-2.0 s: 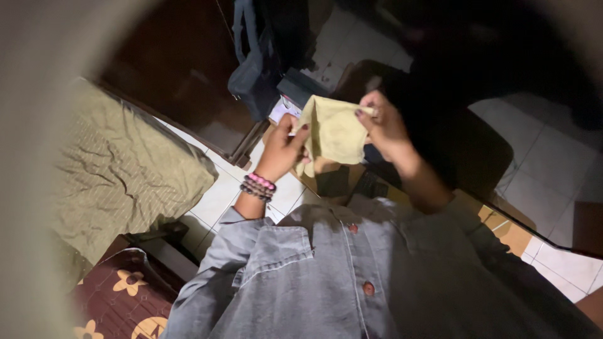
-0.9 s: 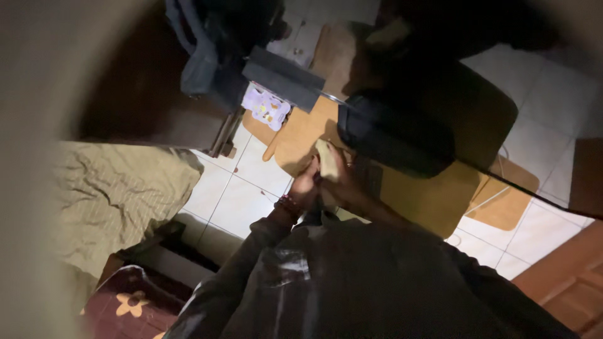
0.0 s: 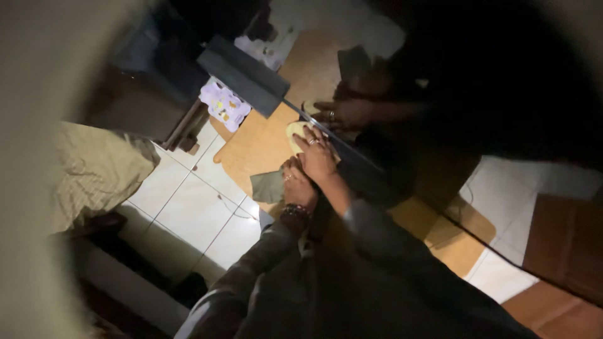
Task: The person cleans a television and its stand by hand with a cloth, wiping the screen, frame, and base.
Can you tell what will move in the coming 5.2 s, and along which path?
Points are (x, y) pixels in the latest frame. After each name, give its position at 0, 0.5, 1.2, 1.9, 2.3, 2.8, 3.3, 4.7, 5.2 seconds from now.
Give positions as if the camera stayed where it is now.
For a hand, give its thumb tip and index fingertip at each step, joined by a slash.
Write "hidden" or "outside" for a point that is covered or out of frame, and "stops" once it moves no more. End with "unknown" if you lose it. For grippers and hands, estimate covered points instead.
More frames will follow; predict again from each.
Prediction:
pale yellow cleaning cloth: (303, 137) (364, 181) (325, 161) (302, 139) (377, 188) (316, 148) (382, 198) (353, 165) (361, 179)
left hand: (306, 174)/(296, 156) (314, 178)/(310, 157) (315, 168)/(307, 151) (317, 174)/(306, 154) (316, 174)/(305, 151) (322, 187)/(308, 155) (327, 193)/(309, 154) (324, 196)/(311, 159) (322, 186)/(307, 153)
right hand: (297, 154)/(294, 134) (364, 183)/(354, 172) (331, 166)/(322, 152) (297, 154)/(303, 135) (372, 189)/(369, 180) (317, 160)/(310, 148) (368, 191)/(364, 176) (346, 171)/(346, 152) (361, 191)/(355, 175)

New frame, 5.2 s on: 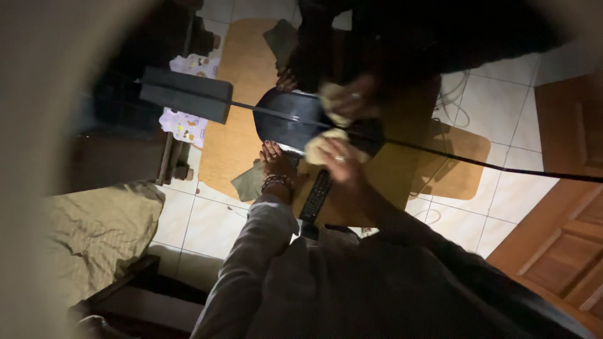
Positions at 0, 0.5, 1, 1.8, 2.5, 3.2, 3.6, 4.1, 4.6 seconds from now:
pale yellow cleaning cloth: (325, 147) (348, 147) (295, 142) (315, 146) (343, 151) (313, 159) (301, 162) (318, 197) hidden
left hand: (300, 167)/(274, 142) (300, 172)/(272, 141) (293, 166)/(278, 143) (300, 166)/(274, 141) (302, 173)/(271, 146) (283, 175)/(265, 163) (277, 172)/(267, 165) (276, 175)/(281, 172) unknown
right hand: (330, 158)/(317, 145) (351, 158)/(342, 144) (307, 149)/(301, 136) (316, 153)/(314, 142) (344, 162)/(338, 153) (372, 160)/(369, 150) (396, 166)/(390, 157) (370, 213)/(332, 192) unknown

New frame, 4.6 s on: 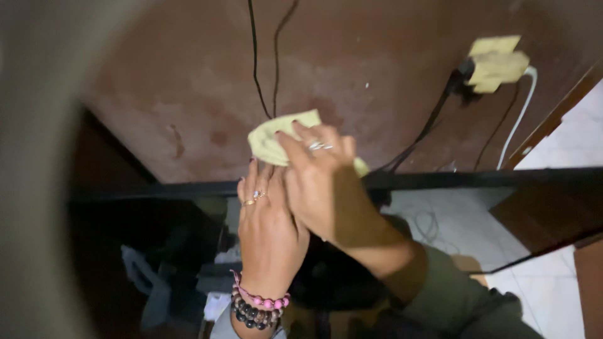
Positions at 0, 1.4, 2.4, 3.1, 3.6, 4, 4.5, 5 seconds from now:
pale yellow cleaning cloth: (287, 138) (300, 181) (464, 129) outside (559, 165) (365, 181) (314, 154) (368, 164)
left hand: (292, 196)/(280, 166) (306, 197)/(280, 176) (305, 191)/(276, 181) (306, 191)/(275, 188) (293, 192)/(271, 177) (281, 194)/(270, 190) (219, 197)/(203, 186) (152, 195)/(116, 189)
right hand: (296, 167)/(282, 135) (289, 181)/(309, 169) (474, 151)/(478, 141) outside (474, 168)/(487, 178) (355, 173)/(374, 176) (317, 148)/(334, 158) (371, 159)/(394, 179)

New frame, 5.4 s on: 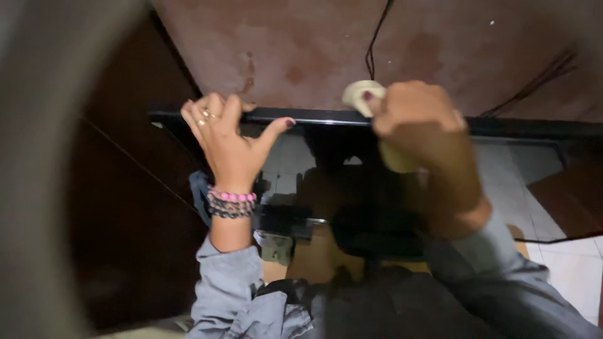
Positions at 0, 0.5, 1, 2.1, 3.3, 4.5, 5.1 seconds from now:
pale yellow cleaning cloth: (373, 111) (344, 72) (424, 122) (447, 114) (499, 125) (423, 112) (222, 92)
left hand: (293, 121)/(248, 116) (226, 111)/(203, 105) (170, 102)/(160, 101) (172, 101)/(161, 104) (172, 99)/(160, 101) (167, 99)/(162, 101) (164, 97)/(155, 97)
right hand: (380, 109)/(390, 126) (353, 75)/(364, 63) (391, 100)/(406, 134) (435, 82)/(454, 109) (445, 90)/(471, 108) (366, 81)/(388, 106) (184, 92)/(203, 94)

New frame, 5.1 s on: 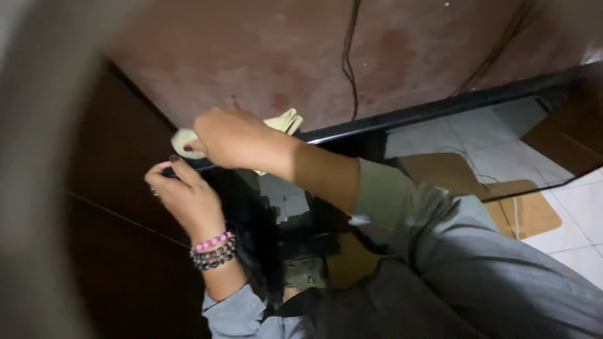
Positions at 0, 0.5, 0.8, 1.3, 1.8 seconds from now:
pale yellow cleaning cloth: (231, 139) (286, 125) (431, 94) outside (571, 67)
left hand: (176, 160)/(166, 163) (227, 137)/(214, 130) (221, 139)/(216, 139) (217, 139)/(209, 137) (377, 114)/(355, 111)
right hand: (196, 150)/(213, 147) (286, 134)/(284, 117) (432, 89)/(433, 67) outside (542, 82)/(538, 55)

